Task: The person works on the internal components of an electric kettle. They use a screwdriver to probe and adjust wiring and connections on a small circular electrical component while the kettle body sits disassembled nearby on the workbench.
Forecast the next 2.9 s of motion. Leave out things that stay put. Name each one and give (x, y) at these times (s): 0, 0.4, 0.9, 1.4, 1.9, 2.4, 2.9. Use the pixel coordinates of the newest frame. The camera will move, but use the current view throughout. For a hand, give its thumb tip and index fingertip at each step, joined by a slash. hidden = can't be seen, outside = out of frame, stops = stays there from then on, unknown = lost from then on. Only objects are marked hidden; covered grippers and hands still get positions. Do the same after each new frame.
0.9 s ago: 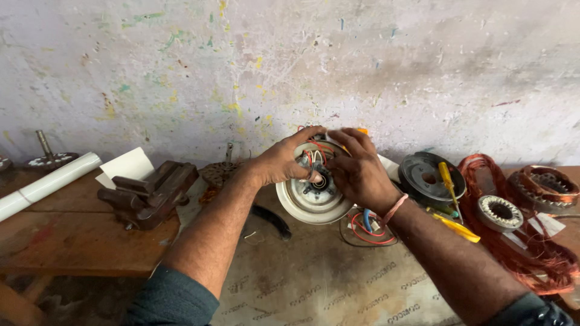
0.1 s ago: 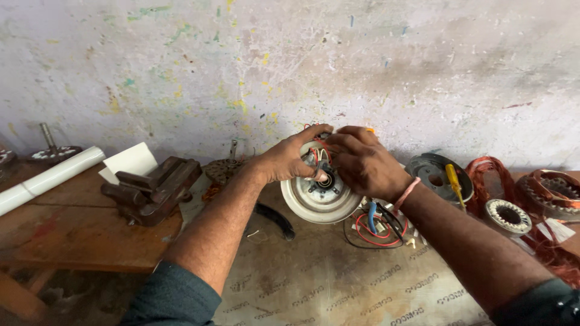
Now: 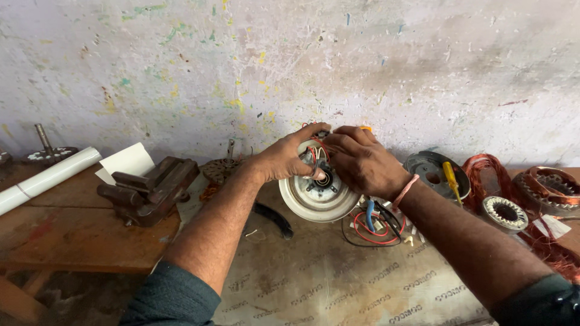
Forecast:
right hand: (339, 171)/(326, 156) (338, 172)/(328, 160) (341, 174)/(334, 166) (346, 176)/(340, 171) stops

